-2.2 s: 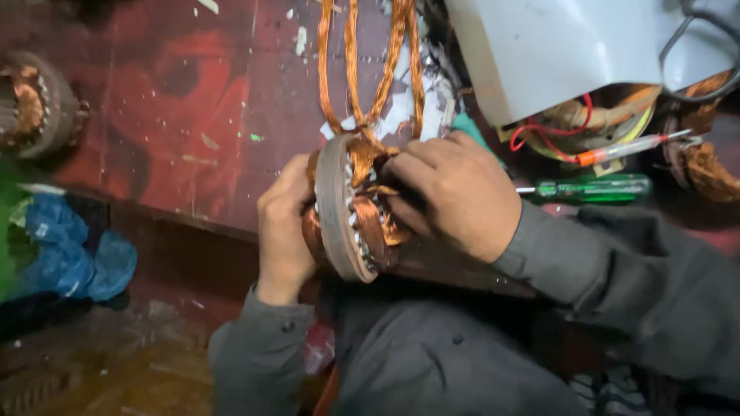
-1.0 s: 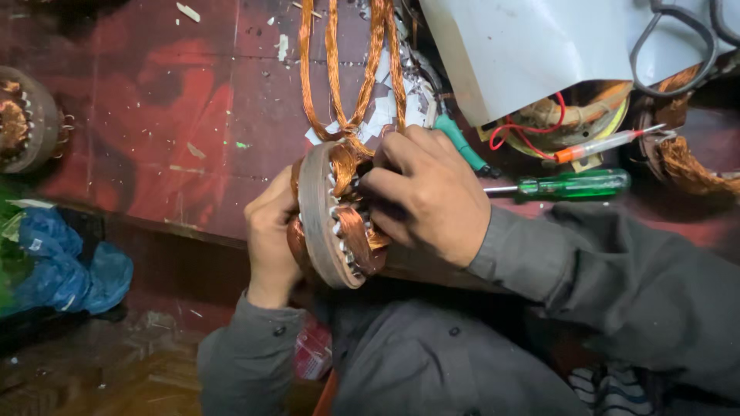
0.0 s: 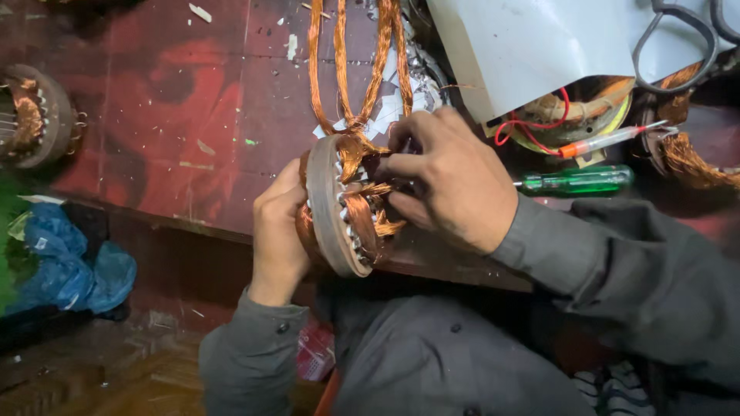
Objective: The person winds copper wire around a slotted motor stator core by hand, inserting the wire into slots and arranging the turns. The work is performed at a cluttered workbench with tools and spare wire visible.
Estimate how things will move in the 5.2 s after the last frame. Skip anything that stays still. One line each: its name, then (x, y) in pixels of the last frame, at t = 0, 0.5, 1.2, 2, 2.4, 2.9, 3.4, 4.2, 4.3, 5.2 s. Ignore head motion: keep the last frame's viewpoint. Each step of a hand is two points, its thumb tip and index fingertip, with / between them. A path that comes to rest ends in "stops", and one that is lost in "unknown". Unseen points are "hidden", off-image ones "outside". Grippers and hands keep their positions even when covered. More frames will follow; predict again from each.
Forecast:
left hand: (319, 187)/(328, 155) (334, 212)/(326, 186) (334, 203)/(326, 169) (336, 214)/(328, 161) (342, 202)/(327, 148) (344, 219)/(328, 164) (338, 197)/(325, 155) (338, 195)/(319, 180) (338, 196)/(319, 181) (338, 230)/(333, 170)
right hand: (395, 202)/(380, 171) (385, 204)/(383, 171) (387, 205)/(375, 179) (386, 213)/(382, 186) (382, 207)/(386, 179) (391, 216)/(386, 189) (380, 205)/(392, 172) (378, 205)/(387, 169) (382, 205)/(396, 175) (399, 225)/(371, 196)

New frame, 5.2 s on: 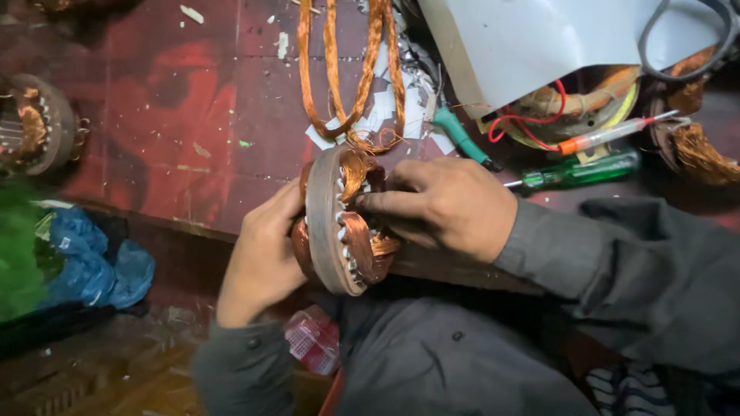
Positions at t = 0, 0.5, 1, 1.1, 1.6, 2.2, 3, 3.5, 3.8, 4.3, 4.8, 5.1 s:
motor stator with copper windings: (341, 220) (344, 216) (343, 214) (343, 215) (346, 215) (349, 222) (343, 233) (353, 236) (353, 233) (344, 237) stops
left hand: (332, 237)/(324, 176) (321, 207)/(323, 188) (329, 212)/(318, 196) (328, 211)/(321, 192) (323, 207)/(322, 181) (359, 213)/(324, 158) (358, 223)/(347, 162) (362, 215)/(342, 161) (357, 211)/(343, 160) (347, 211)/(337, 152) (355, 205)/(330, 165) (356, 206)/(322, 171)
right hand: (395, 230)/(363, 202) (393, 211)/(394, 191) (386, 213)/(388, 195) (385, 210)/(387, 189) (393, 210)/(386, 193) (384, 220)/(390, 190) (389, 218)/(402, 202) (387, 202)/(402, 179) (385, 198)/(398, 173) (388, 205)/(403, 180) (381, 201)/(388, 176) (388, 200)/(374, 163)

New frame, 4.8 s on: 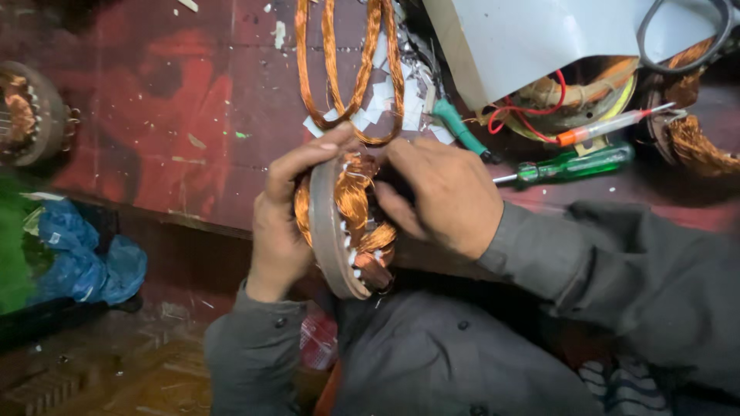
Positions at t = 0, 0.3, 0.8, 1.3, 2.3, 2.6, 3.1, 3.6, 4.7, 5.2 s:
motor stator with copper windings: (342, 223) (342, 223) (345, 221) (347, 225) (348, 234) (346, 230) (340, 219) (354, 234) stops
left hand: (352, 195)/(327, 153) (353, 196)/(318, 159) (356, 206)/(328, 148) (357, 202)/(333, 152) (346, 192)/(346, 163) (352, 198)/(346, 157) (355, 196)/(339, 153) (310, 196)/(278, 135) (326, 259)/(348, 228) (326, 265)/(348, 232)
right hand: (379, 191)/(386, 165) (386, 190)/(371, 152) (379, 189)/(403, 175) (377, 186)/(395, 168) (381, 186)/(393, 165) (386, 188)/(393, 167) (410, 206)/(401, 182) (424, 239)/(394, 210) (417, 247)/(387, 232) (415, 255)/(380, 238)

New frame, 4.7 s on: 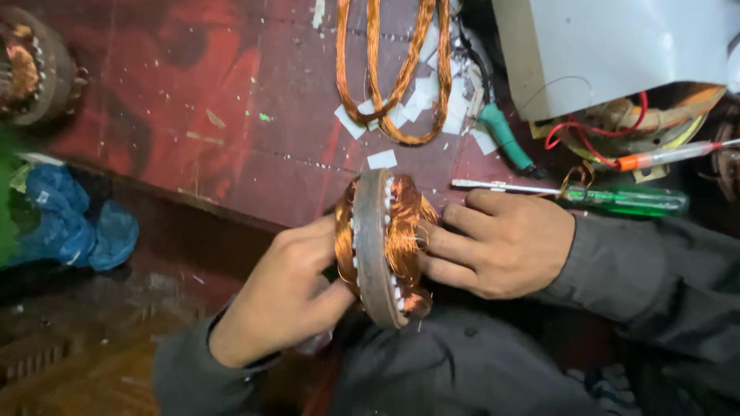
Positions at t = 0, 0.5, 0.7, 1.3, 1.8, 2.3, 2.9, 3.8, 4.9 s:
left hand: (356, 276)/(385, 245) (354, 280)/(381, 246) (359, 279)/(381, 238) (371, 282)/(387, 236) (360, 282)/(386, 237) (365, 277)/(384, 252) (360, 257)/(375, 242) (372, 245)/(370, 222) (372, 245)/(368, 221)
right hand: (453, 266)/(422, 247) (451, 276)/(415, 254) (457, 263)/(417, 245) (464, 263)/(427, 241) (456, 279)/(415, 257) (430, 268)/(414, 240) (470, 252)/(430, 223) (429, 249)/(430, 215) (433, 241)/(438, 213)

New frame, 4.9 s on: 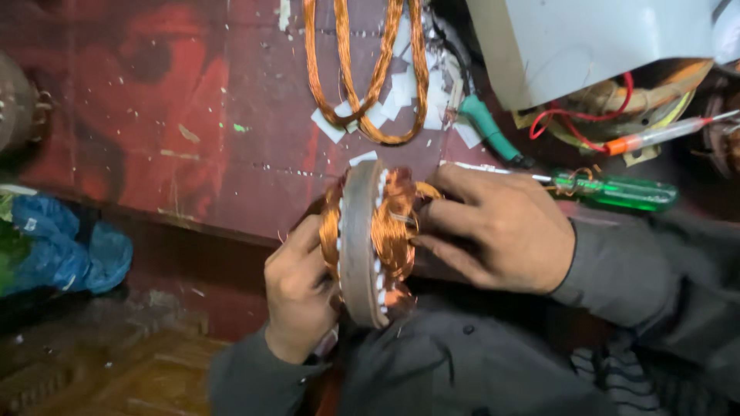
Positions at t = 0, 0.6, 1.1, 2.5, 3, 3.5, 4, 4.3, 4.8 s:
motor stator with copper windings: (367, 243) (366, 249) (362, 240) (365, 243) (368, 258) (363, 262) (363, 260) (369, 265) (369, 263)
left hand: (362, 253)/(357, 229) (366, 263)/(363, 229) (354, 257)/(341, 230) (363, 258)/(359, 209) (360, 259)/(356, 233) (362, 261)/(346, 209) (318, 272)/(317, 246) (327, 282)/(331, 246) (338, 274)/(345, 248)
right hand: (426, 244)/(429, 216) (411, 240)/(426, 209) (421, 250)/(423, 225) (413, 250)/(416, 212) (426, 264)/(406, 220) (419, 268)/(398, 228) (423, 269)/(405, 237) (430, 280)/(415, 251) (413, 271)/(410, 234)

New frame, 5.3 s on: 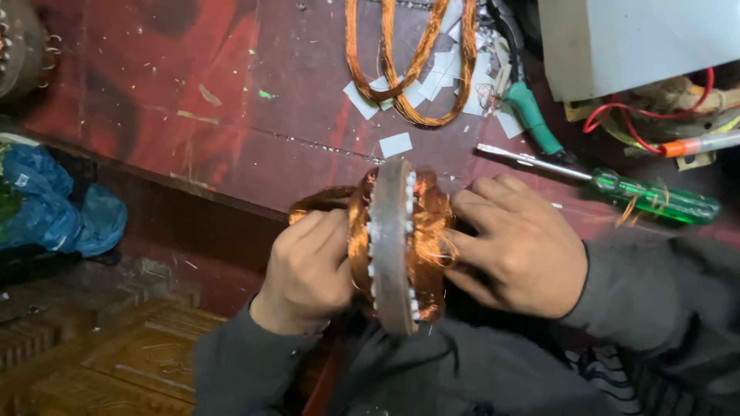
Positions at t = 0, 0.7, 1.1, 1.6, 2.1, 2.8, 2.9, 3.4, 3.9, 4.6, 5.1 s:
motor stator with copper windings: (395, 245) (390, 248) (379, 247) (377, 238) (376, 248) (382, 238) (385, 241) (381, 247) (391, 238) (381, 237) (386, 233)
left hand: (358, 257)/(358, 239) (369, 271)/(382, 233) (344, 257)/(349, 224) (361, 267)/(359, 230) (370, 259)/(365, 220) (349, 253)/(358, 218) (345, 251)/(357, 215) (336, 236)/(352, 205) (346, 235)/(352, 213) (342, 234)/(363, 202) (332, 235)/(351, 202)
right hand: (450, 270)/(441, 236) (449, 262)/(444, 229) (443, 255)/(438, 222) (429, 258)/(428, 223) (425, 257)/(417, 196) (422, 260)/(421, 220) (422, 264)/(413, 218) (427, 267)/(418, 232) (432, 263)/(427, 210) (426, 261)/(423, 221) (416, 254)/(406, 203)

